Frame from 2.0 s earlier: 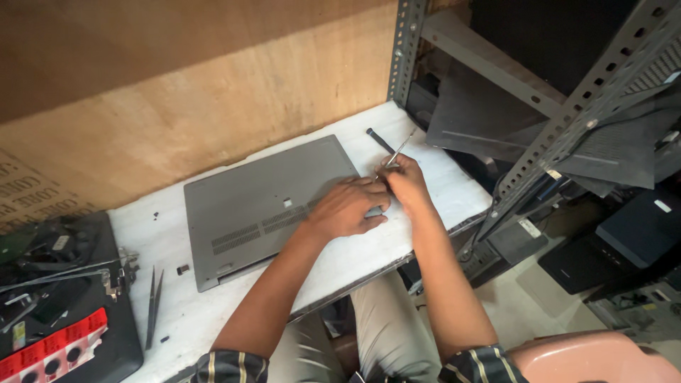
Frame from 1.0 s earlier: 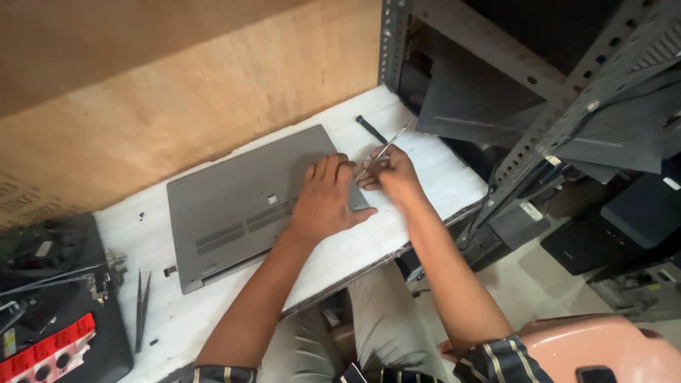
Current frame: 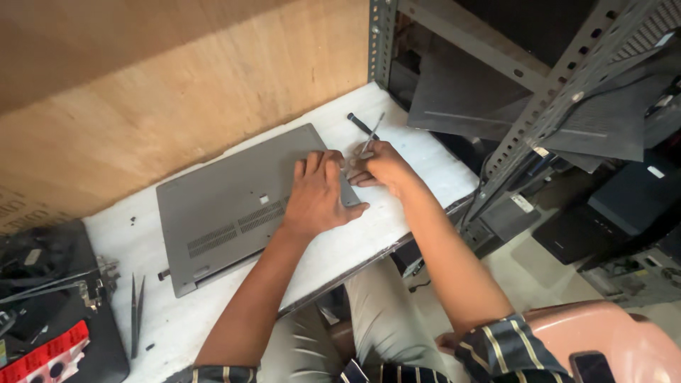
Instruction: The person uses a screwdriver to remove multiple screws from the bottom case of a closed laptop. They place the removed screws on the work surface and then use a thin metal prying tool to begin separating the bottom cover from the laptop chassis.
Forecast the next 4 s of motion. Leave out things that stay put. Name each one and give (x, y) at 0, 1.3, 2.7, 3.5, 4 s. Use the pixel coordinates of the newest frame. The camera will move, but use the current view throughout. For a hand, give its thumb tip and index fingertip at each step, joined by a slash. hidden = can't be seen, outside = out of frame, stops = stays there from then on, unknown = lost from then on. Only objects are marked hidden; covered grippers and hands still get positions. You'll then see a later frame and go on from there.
left hand: (363, 207)/(339, 161) (363, 206)/(338, 160) (364, 203)/(347, 160) (363, 202)/(341, 159) (357, 196)/(357, 191)
right hand: (356, 162)/(354, 156) (370, 149)/(374, 144) (371, 150)/(376, 139) (366, 143)/(371, 128) (367, 133)/(377, 122)

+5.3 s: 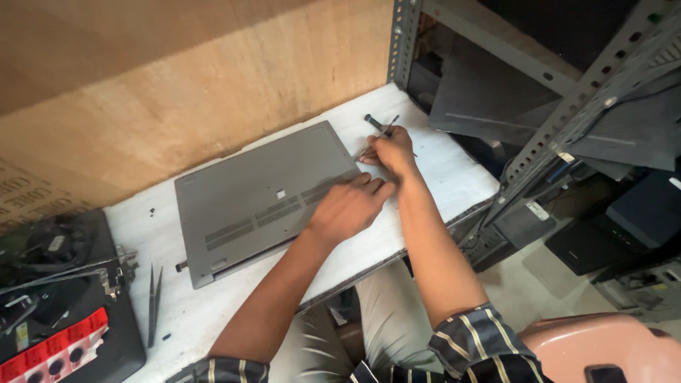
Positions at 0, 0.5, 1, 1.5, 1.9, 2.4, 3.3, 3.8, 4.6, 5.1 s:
thin metal prying tool: (378, 138) (380, 137) (378, 126) (363, 108) (365, 107) (352, 99) (357, 113) (354, 114) (341, 111) (355, 115)
left hand: (375, 199)/(382, 189) (376, 201)/(388, 188) (375, 200)/(381, 189) (375, 196)/(380, 186) (370, 200)/(383, 187) (368, 202)/(383, 187) (364, 235)/(372, 224) (368, 235)/(373, 225) (364, 241)/(373, 227) (362, 263)/(372, 249)
right hand: (372, 136)/(376, 133) (372, 133)/(381, 130) (371, 125)/(383, 118) (357, 108)/(369, 100) (356, 106)/(369, 100) (350, 98)/(361, 89) (351, 114)/(359, 105) (352, 113)/(358, 104) (334, 111)/(342, 101) (349, 116)/(356, 107)

